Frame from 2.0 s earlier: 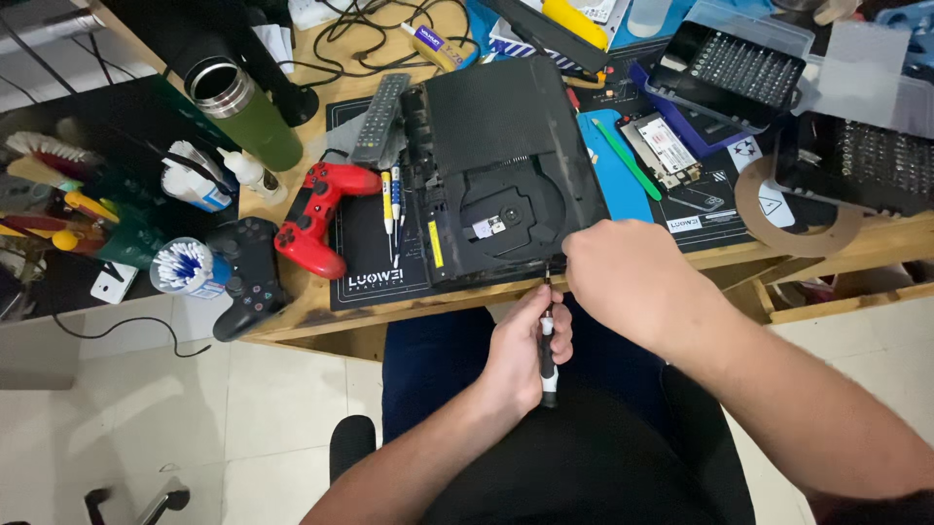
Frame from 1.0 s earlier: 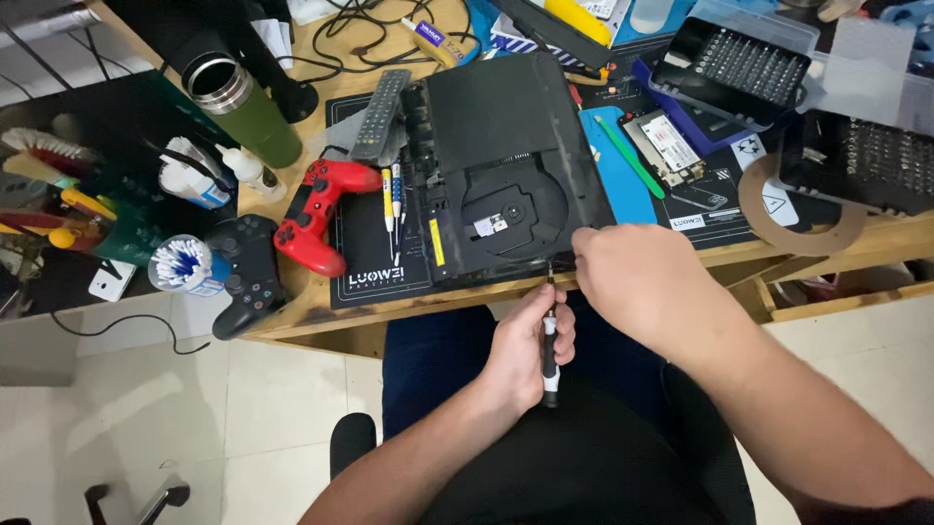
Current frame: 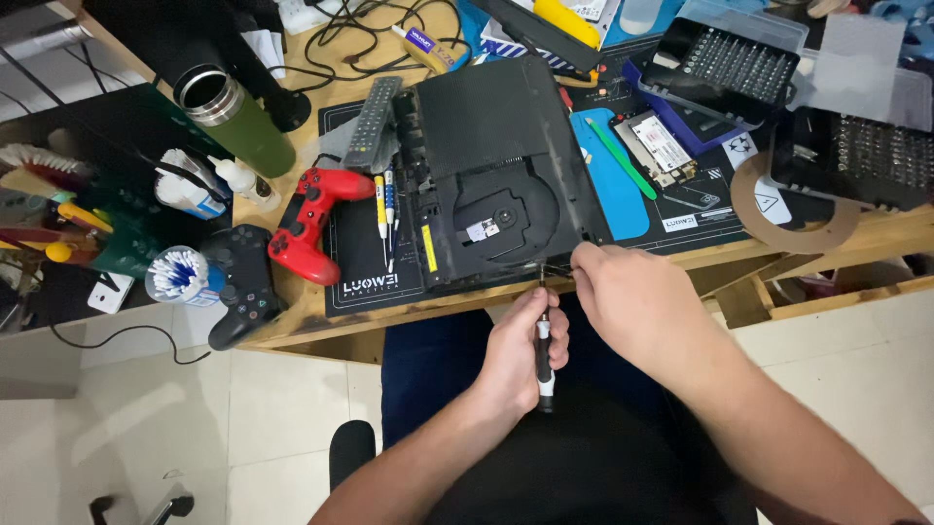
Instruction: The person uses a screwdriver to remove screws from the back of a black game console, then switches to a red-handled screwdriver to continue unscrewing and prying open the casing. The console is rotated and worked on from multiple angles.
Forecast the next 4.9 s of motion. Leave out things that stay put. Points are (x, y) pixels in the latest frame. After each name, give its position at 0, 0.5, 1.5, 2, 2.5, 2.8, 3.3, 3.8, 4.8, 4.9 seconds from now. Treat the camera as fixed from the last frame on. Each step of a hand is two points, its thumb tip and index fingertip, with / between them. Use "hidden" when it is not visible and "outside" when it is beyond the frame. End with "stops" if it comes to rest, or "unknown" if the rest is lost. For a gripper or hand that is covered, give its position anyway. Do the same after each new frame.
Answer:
black tweezers: (563, 270) (572, 274) (595, 279) (581, 291) (580, 291) (569, 299) (569, 312) (564, 308) (558, 294) (557, 292)
left hand: (541, 291)/(552, 300) (546, 289)/(555, 298) (540, 289)/(555, 285) (547, 288)/(554, 291) (534, 286)/(552, 292) (541, 297)/(546, 302) (549, 309)/(544, 302) (540, 303)/(540, 302) (551, 312)/(554, 317) (545, 317)/(557, 323)
right hand: (582, 272)/(583, 277) (592, 281)/(590, 282) (598, 290)/(581, 271) (584, 305)/(573, 284) (585, 298)/(572, 288) (575, 295)/(557, 297) (565, 299)/(551, 306) (561, 288)/(546, 301) (561, 286)/(550, 304) (564, 286)/(554, 300)

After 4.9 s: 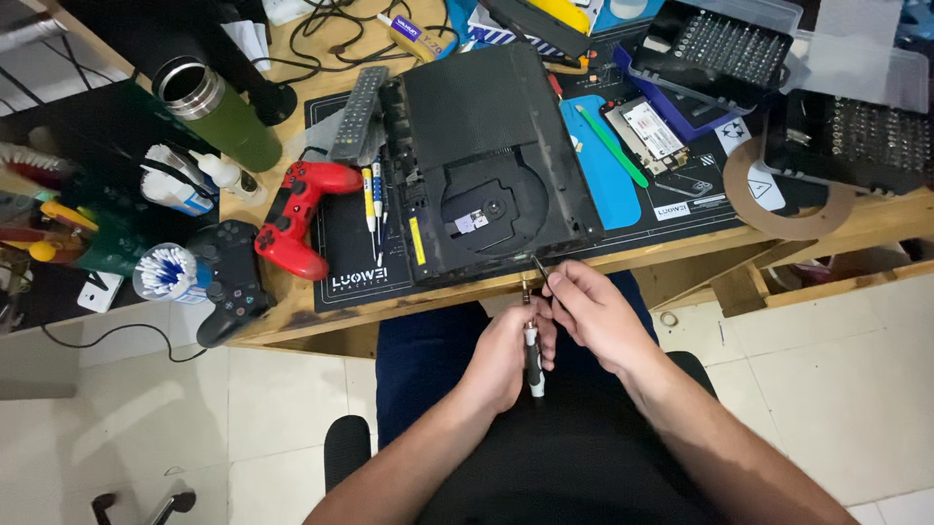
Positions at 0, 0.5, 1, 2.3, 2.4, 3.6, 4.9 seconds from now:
black and white precision screwdriver: (531, 344) (531, 344) (532, 340) (547, 337) (549, 335) (544, 337) (539, 333)
black tweezers: (549, 284) (550, 288) (562, 293) (572, 286) (570, 283) stops
left hand: (536, 310)/(549, 316) (538, 304)/(544, 304) (538, 297)/(547, 298) (547, 284)/(551, 285) (544, 286)/(547, 292) (545, 285)/(546, 296) (524, 276)/(548, 290)

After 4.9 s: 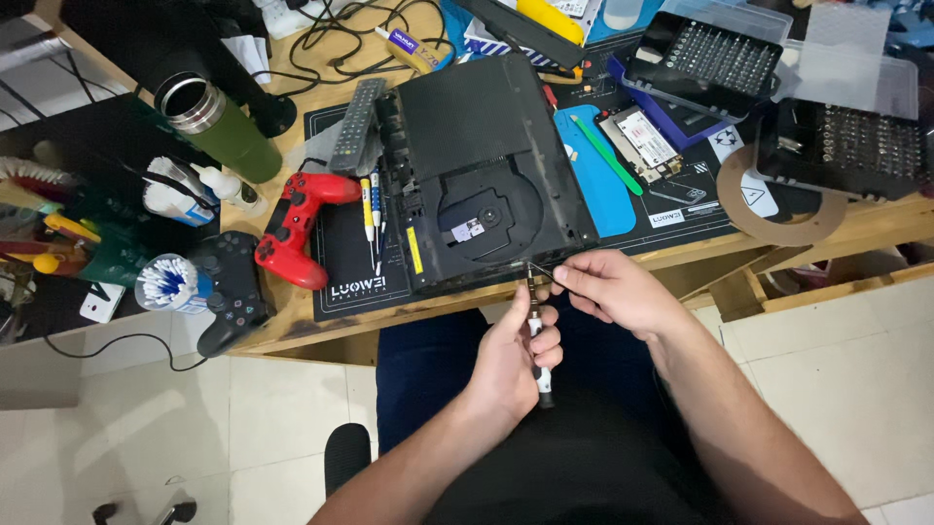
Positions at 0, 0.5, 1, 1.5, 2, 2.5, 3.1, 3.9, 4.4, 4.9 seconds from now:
black and white precision screwdriver: (537, 340) (534, 345) (533, 344) (534, 353) (527, 351) (528, 345) (518, 358) (485, 332) (485, 332) (494, 341)
black tweezers: (566, 286) (565, 285) (567, 288) (591, 298) (593, 291) (568, 313) (562, 310) (554, 308) stops
left hand: (522, 284)/(546, 297) (536, 286)/(544, 304) (535, 290)/(540, 304) (542, 299)/(557, 320) (545, 301)/(547, 317) (528, 299)/(546, 309) (523, 310)/(527, 316) (491, 285)/(502, 272) (492, 288)/(500, 275) (504, 298)/(509, 297)
right hand: (555, 271)/(553, 294) (557, 272)/(555, 292) (556, 271)/(556, 293) (583, 280)/(570, 298) (592, 275)/(582, 305) (565, 301)/(560, 342) (546, 317)/(556, 345) (531, 317)/(538, 333) stops

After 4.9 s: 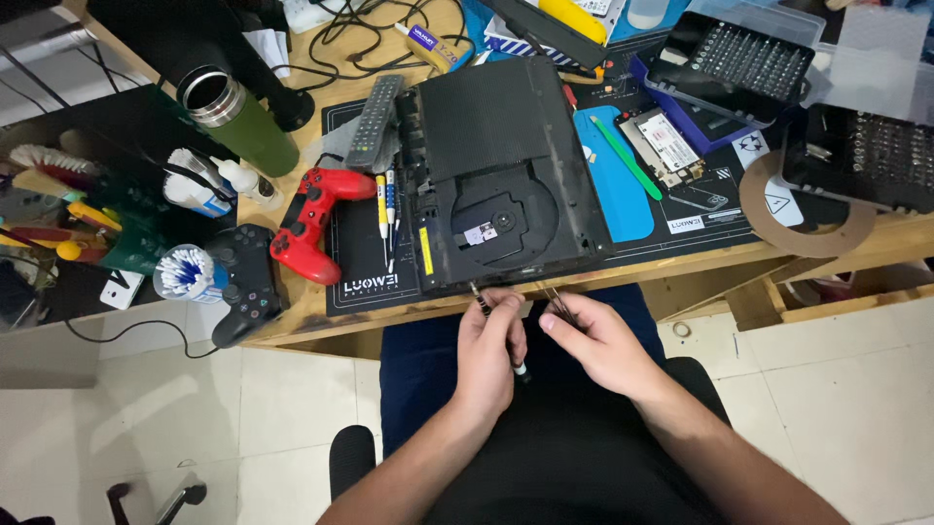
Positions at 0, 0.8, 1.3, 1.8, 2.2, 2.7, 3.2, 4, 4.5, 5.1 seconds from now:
black and white precision screwdriver: (505, 341) (515, 339) (509, 336) (510, 336) (503, 330) (505, 320) (529, 319) (613, 196) (586, 186) hidden
black tweezers: (565, 311) (555, 321) (552, 312) (549, 311) (565, 295) (627, 180) (576, 198) (576, 198) (576, 198) hidden
left hand: (515, 298)/(521, 297) (533, 306)/(544, 301) (528, 302)/(531, 298) (534, 304)/(535, 295) (502, 294)/(522, 298) (508, 288)/(514, 280) (524, 295)/(515, 265) (543, 296)/(543, 266) (539, 336)/(471, 249) (253, 277)/(185, 249)
right hand: (540, 314)/(548, 334) (551, 319)/(567, 366) (555, 316)/(541, 323) (556, 315)/(539, 325) (565, 295)/(558, 288) (623, 184)/(626, 166) (562, 301)/(560, 282) (623, 225)/(632, 191) (577, 248)/(581, 219) (209, 247)/(189, 215)

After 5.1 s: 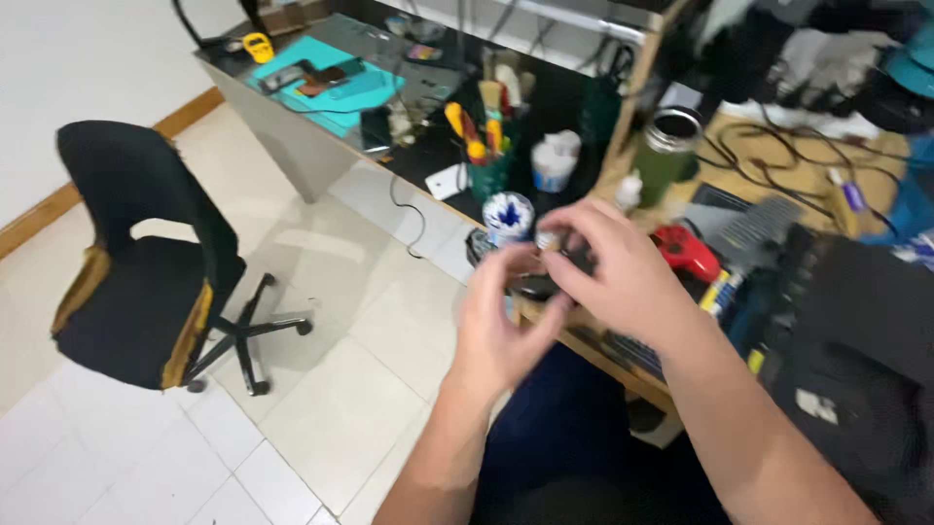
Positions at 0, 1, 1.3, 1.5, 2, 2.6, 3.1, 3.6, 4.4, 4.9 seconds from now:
red and yellow screwdriver: (479, 155) (479, 155) (479, 155) (479, 155) (479, 155) (479, 155) (387, 155) (348, 91) (760, 188) (829, 337)
large red and yellow screwdriver: (463, 124) (463, 124) (463, 124) (345, 129) (367, 49) (373, 147) stops
small yellow and red screwdriver: (495, 136) (495, 136) (495, 136) (495, 136) (495, 136) (412, 162) (407, 133) (403, 165) stops
left hand: (570, 298)/(539, 253) (411, 213)/(367, 181) (376, 196)/(351, 161) (362, 172)/(359, 154) (360, 183)/(353, 160) (373, 180)/(366, 156) (414, 192)/(396, 170) (393, 142)/(371, 130) (658, 258)/(656, 242) (727, 370)/(730, 365)
right hand: (550, 258)/(549, 227) (412, 144)/(399, 133) (413, 159)/(406, 153) (389, 170)/(378, 146) (390, 80)/(393, 54) (418, 166)/(420, 158) (410, 137)/(414, 122) (413, 136)/(382, 126) (705, 209)/(788, 90) (770, 357)/(780, 324)

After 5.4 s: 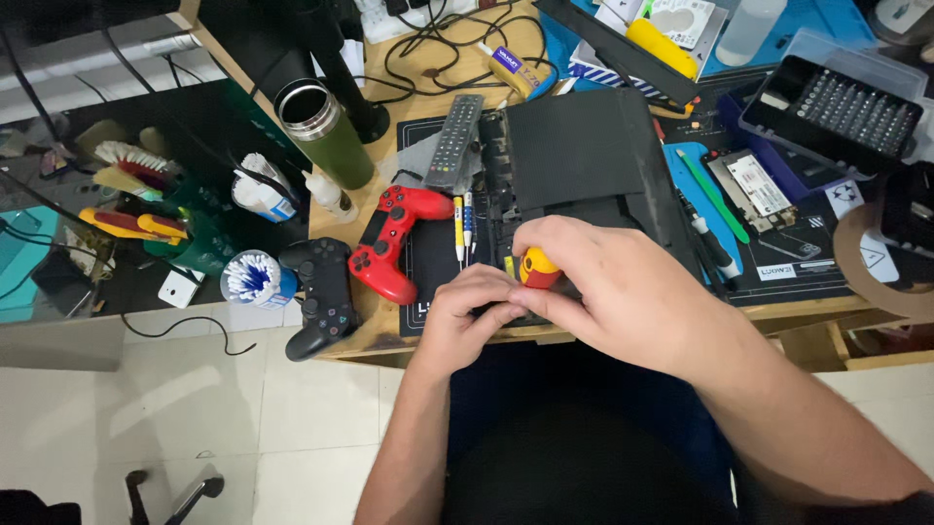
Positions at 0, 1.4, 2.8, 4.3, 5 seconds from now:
red and yellow screwdriver: (537, 270) (525, 281) (509, 293) (517, 278) (530, 186)
left hand: (523, 308)/(529, 302) (513, 305)/(527, 296) (523, 304)/(506, 318) (522, 316)/(512, 315) (524, 306)/(510, 307)
right hand: (520, 299)/(524, 260) (488, 321)/(542, 278) (516, 310)/(508, 299) (509, 282)/(499, 275) (515, 188)/(516, 175)

